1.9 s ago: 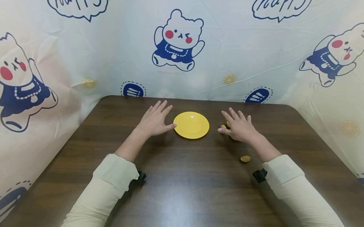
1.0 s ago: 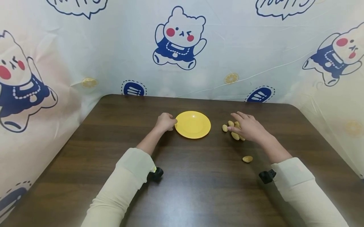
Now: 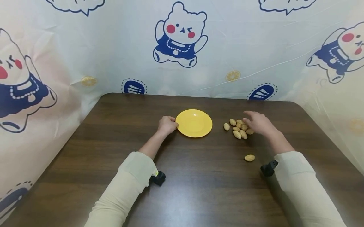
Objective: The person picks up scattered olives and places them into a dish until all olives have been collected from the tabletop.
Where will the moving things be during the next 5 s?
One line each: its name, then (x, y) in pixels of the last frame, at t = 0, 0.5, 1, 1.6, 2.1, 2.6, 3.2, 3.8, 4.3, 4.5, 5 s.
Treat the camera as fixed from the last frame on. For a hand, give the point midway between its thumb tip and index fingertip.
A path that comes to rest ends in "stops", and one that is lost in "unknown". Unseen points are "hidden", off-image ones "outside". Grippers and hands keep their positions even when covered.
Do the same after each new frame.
tan olive: (250, 132) (250, 132) (249, 132) (249, 131) (248, 128) (239, 120) (221, 117) (208, 115) (199, 114) (196, 115) (195, 117)
right hand: (238, 116) (245, 122) (244, 130) (243, 131) (243, 128) (234, 120) (217, 117) (203, 115) (193, 114) (190, 115) (190, 116)

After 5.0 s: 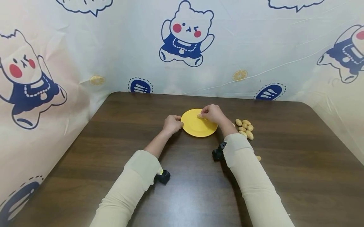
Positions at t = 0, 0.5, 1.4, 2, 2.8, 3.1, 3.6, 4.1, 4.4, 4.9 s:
tan olive: (259, 158) (259, 158) (259, 158) (259, 158) (256, 159) (255, 158) (254, 158) (251, 155) (245, 148) (235, 142)
right hand: (195, 115) (198, 115) (223, 121) (243, 132) (251, 156) (251, 159) (250, 159) (247, 155) (242, 149) (231, 143)

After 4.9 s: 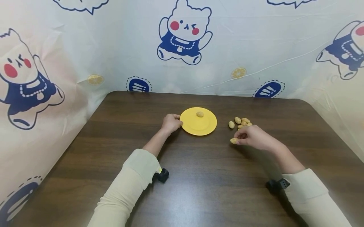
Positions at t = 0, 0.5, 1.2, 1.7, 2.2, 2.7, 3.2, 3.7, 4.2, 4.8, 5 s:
tan olive: (234, 141) (220, 131) (208, 119) (204, 117) stops
right hand: (230, 142) (216, 131) (203, 119) (200, 117) (198, 117) (199, 117) (205, 114) (218, 114) (232, 113) (241, 118) (241, 119)

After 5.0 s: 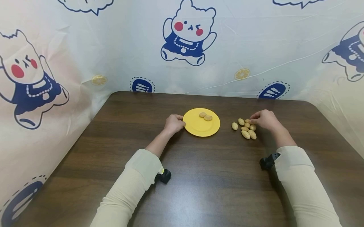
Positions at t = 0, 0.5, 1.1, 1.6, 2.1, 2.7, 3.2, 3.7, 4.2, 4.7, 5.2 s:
tan olive: (249, 121) (248, 121) (248, 121) (247, 118) (241, 115) (230, 113) (219, 112) (207, 112) (198, 113) (194, 119) (194, 120)
right hand: (245, 121) (245, 121) (245, 121) (244, 118) (238, 115) (226, 112) (215, 111) (203, 111) (193, 113) (189, 118) (188, 119)

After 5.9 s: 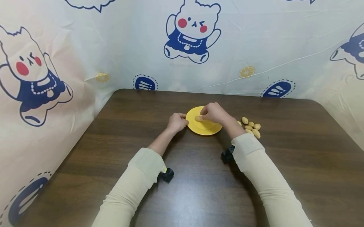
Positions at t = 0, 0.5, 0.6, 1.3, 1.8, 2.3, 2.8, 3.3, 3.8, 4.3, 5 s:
pale tan olive: (239, 124) (239, 124) (239, 124) (239, 124) (239, 124) (238, 125) (237, 125) (237, 125) (236, 123) (234, 122) (227, 119)
right hand: (195, 117) (202, 117) (204, 117) (222, 119) (230, 122) (232, 123) (230, 124) (230, 124) (229, 123) (228, 121) (221, 120)

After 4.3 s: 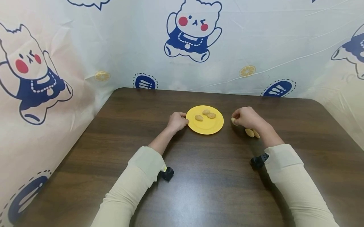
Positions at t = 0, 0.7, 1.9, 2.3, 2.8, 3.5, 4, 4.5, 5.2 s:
pale tan olive: (234, 121) (228, 119) (214, 117) (211, 117) stops
right hand: (228, 120) (221, 119) (208, 117) (205, 117) (204, 118) (204, 118) (210, 116) (218, 115) (232, 113)

